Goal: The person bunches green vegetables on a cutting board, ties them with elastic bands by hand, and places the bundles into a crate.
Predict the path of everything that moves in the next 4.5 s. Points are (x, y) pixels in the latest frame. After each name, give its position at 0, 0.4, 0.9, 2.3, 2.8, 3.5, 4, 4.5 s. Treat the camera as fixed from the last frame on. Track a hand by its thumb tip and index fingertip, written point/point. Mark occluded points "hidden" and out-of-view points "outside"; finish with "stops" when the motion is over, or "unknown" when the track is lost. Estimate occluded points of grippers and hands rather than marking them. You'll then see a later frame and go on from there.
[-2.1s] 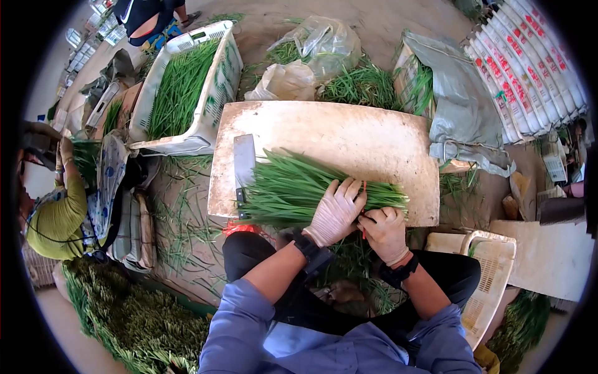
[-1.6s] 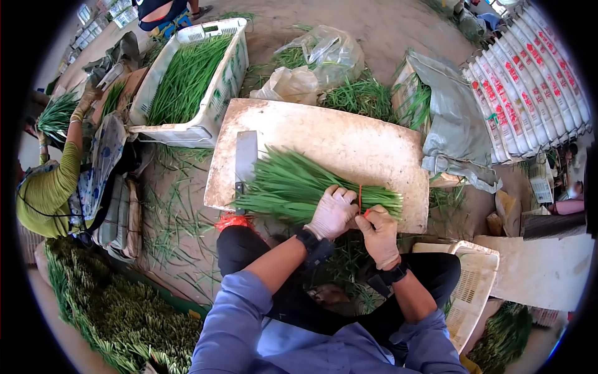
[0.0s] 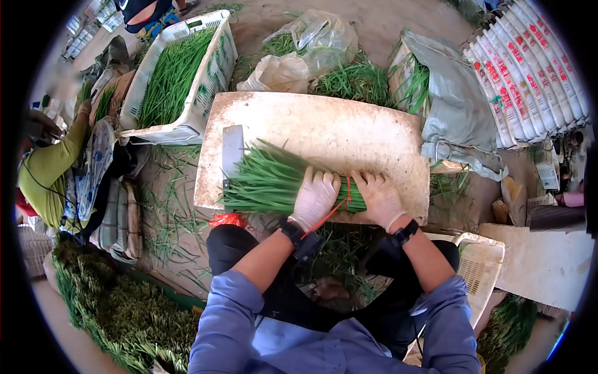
bunch of green chives with red tie: (304, 187) (299, 190) (297, 190) (303, 184) (308, 186) (305, 212) (321, 243) (333, 244)
left hand: (332, 194)/(332, 176) (342, 217)/(336, 173) (347, 217)/(344, 176) (349, 199)/(352, 187) (257, 191)/(257, 190) (321, 235)/(320, 218) (328, 265)/(329, 240) (323, 278)/(331, 251)
right hand: (356, 215)/(358, 170) (346, 218)/(348, 180) (342, 210)/(341, 207) (338, 208)/(342, 193) (356, 199)/(349, 170) (329, 285)/(353, 255) (350, 245)/(365, 230) (410, 247)/(422, 237)

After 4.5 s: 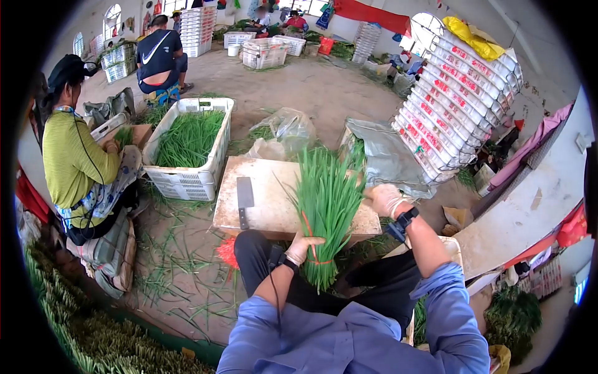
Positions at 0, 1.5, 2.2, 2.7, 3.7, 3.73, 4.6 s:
bunch of green chives with red tie: (324, 217) (323, 216) (323, 216) (327, 221) (350, 217) (352, 217) (329, 209)
left hand: (322, 241)/(323, 226) (319, 233)/(319, 223) (316, 229)/(316, 220) (319, 230)/(318, 224) (304, 212)/(307, 212) (307, 214)/(311, 217) (332, 209)/(336, 209)
right hand: (365, 202)/(370, 198) (356, 192)/(365, 174) (360, 199)/(364, 183) (352, 195)/(351, 191) (359, 217)/(342, 223) (360, 217)/(343, 223) (352, 239)/(352, 233)

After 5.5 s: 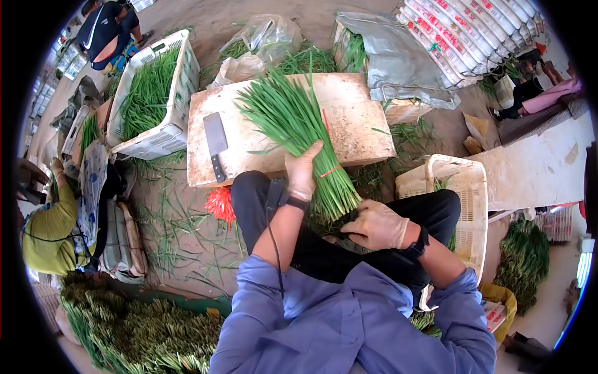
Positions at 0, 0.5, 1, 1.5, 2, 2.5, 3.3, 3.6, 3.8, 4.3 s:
bunch of green chives with red tie: (306, 143) (291, 142) (285, 144) (275, 147) (278, 142) (285, 134) (294, 124) stops
left hand: (321, 143)/(304, 132) (307, 138)/(288, 131) (299, 139)/(283, 135) (286, 139)/(274, 138) (293, 133)/(274, 134) (303, 129)/(276, 129) (317, 142)/(286, 134) (315, 140)/(289, 133) (313, 141)/(288, 133) (320, 140)/(291, 131)
right hand: (354, 232)/(348, 228) (331, 233)/(335, 229) (335, 197)/(337, 197) (354, 194)/(357, 194) (326, 187)/(333, 182) (333, 160)/(335, 159) (336, 152)/(339, 152) (338, 158)/(343, 160) (353, 164)/(356, 170) (360, 152)/(359, 147)

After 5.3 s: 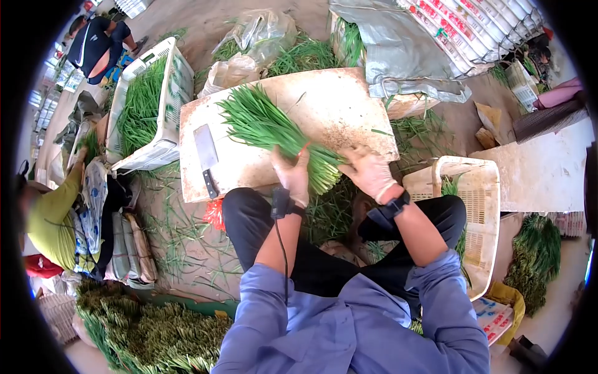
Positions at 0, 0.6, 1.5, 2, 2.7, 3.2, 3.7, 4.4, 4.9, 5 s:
bunch of green chives with red tie: (284, 137) (281, 136) (283, 140) (283, 140) (283, 140) (283, 140) (283, 140) (292, 151) (316, 176) (319, 173)
left hand: (305, 150)/(278, 141) (305, 151)/(278, 142) (283, 155)/(275, 153) (305, 174)/(306, 172) (311, 185)/(312, 185) (329, 263)/(335, 263) (309, 173)/(313, 174) (328, 183)/(324, 170) (327, 190)/(330, 184) (327, 189)/(329, 180)
right hand: (341, 163)/(345, 154) (368, 171)/(370, 166) (355, 150)/(351, 142) (364, 167)/(357, 162) (330, 192)/(341, 163) (329, 172)/(327, 172) (347, 156)/(338, 168) (361, 160)/(360, 161) (318, 210)/(328, 188) (320, 217)/(334, 189)

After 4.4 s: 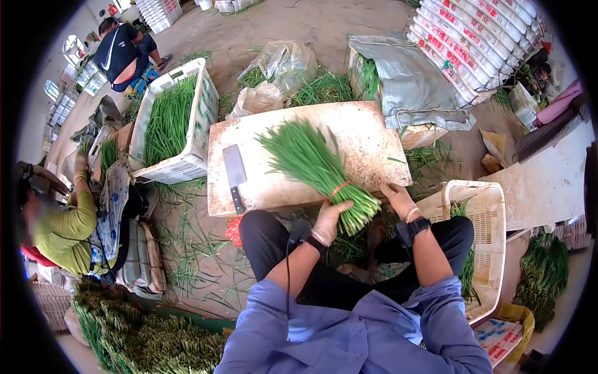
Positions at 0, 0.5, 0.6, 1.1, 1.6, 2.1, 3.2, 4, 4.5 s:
bunch of green chives with red tie: (320, 173) (342, 195) (346, 192) (360, 194) (370, 195) (368, 190) (378, 203) (345, 185) (338, 183)
left hand: (351, 202)/(347, 192) (350, 209)/(352, 205) (351, 207)/(352, 200) (360, 211)/(360, 200) (369, 222)/(368, 207) (361, 206)/(360, 196) (368, 183)/(384, 195) (333, 175)/(347, 171) (325, 173)/(342, 170)
right hand: (380, 183)/(378, 185) (343, 226)/(351, 208) (345, 232)/(356, 208) (399, 173)/(422, 151) (378, 179)/(381, 171) (442, 189)/(450, 166) (437, 239)/(444, 229) (421, 229)/(423, 233) (403, 233)/(407, 234)

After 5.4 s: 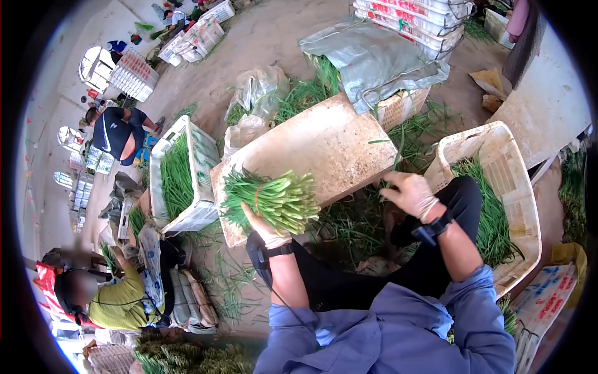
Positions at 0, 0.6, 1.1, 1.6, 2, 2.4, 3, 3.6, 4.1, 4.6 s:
bunch of green chives with red tie: (266, 199) (273, 193) (279, 205) (320, 196) (385, 194) (458, 202) (542, 330) (491, 341) stops
left hand: (241, 203)/(261, 185) (252, 194)/(268, 178) (260, 192)/(283, 185) (325, 192)/(342, 188) (352, 184)/(369, 184) (384, 169)/(401, 180) (341, 186)/(352, 191) (338, 192)/(341, 195) (348, 205)/(348, 207) (358, 205)/(352, 218)
right hand: (384, 192)/(387, 180) (354, 196)/(355, 180) (394, 221)/(393, 219) (417, 191)/(419, 178) (404, 238)/(415, 210) (450, 231)/(488, 189) unknown

